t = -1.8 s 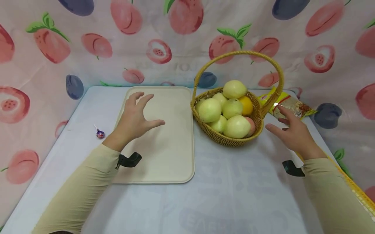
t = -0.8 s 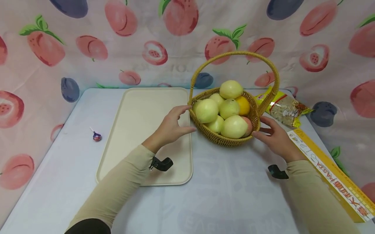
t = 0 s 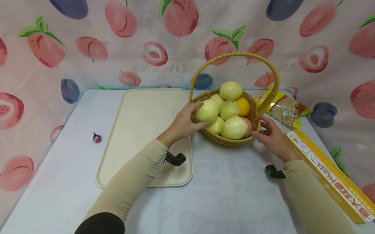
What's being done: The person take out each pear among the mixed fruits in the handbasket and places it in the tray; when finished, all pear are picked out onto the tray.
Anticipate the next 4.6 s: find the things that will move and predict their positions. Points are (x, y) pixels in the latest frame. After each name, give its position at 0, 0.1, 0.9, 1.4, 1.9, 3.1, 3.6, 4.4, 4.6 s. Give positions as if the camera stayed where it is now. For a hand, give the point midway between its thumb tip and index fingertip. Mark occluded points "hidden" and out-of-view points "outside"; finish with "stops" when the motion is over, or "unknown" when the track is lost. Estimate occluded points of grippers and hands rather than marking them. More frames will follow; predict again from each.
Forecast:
pale yellow-green pear: (207, 111) (207, 111) (208, 111) (209, 115) (204, 115) (201, 113) (200, 113) (176, 114) (166, 114)
left hand: (207, 113) (208, 112) (210, 110) (211, 113) (206, 113) (203, 112) (202, 112) (177, 114) (167, 113)

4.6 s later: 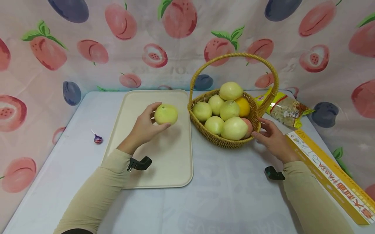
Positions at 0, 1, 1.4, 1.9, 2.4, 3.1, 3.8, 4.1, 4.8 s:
pale yellow-green pear: (166, 115) (138, 114) (136, 111) (134, 104) (132, 103) (132, 97) (131, 96) stops
left hand: (167, 114) (140, 112) (137, 108) (134, 101) (131, 99) (130, 94) (128, 92) (128, 92) (143, 95)

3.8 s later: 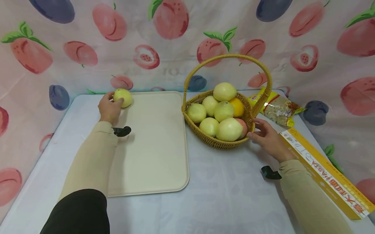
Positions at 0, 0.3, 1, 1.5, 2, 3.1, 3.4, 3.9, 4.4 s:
left hand: (119, 95) (119, 94) (135, 98) (158, 102) (184, 108) (223, 127) (228, 127) (230, 127) (232, 129)

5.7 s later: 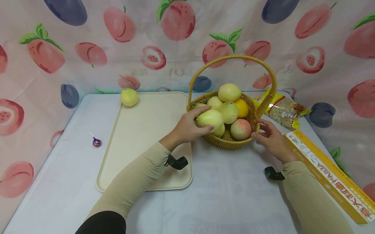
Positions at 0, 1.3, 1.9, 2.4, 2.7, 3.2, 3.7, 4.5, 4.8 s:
pale yellow-green pear: (210, 120) (211, 121) (206, 118) (192, 115) (180, 114) (164, 110) (158, 107) (158, 103) (158, 101)
left hand: (213, 117) (214, 119) (209, 116) (195, 114) (183, 113) (165, 110) (159, 107) (159, 102) (159, 99)

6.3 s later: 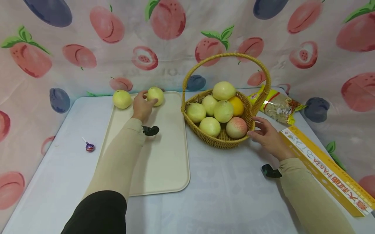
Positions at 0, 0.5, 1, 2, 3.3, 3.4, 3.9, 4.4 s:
left hand: (154, 95) (153, 95) (154, 94) (159, 94) (186, 106) (188, 107) (195, 109) (207, 112)

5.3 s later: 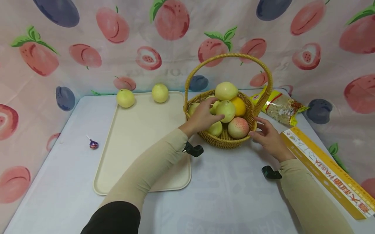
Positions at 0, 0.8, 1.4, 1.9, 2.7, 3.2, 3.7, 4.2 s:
pale yellow-green pear: (226, 111) (226, 111) (226, 111) (226, 112) (203, 118) (178, 117) (151, 115) (136, 115)
left hand: (222, 107) (228, 107) (228, 108) (228, 108) (204, 115) (178, 116) (151, 114) (136, 111)

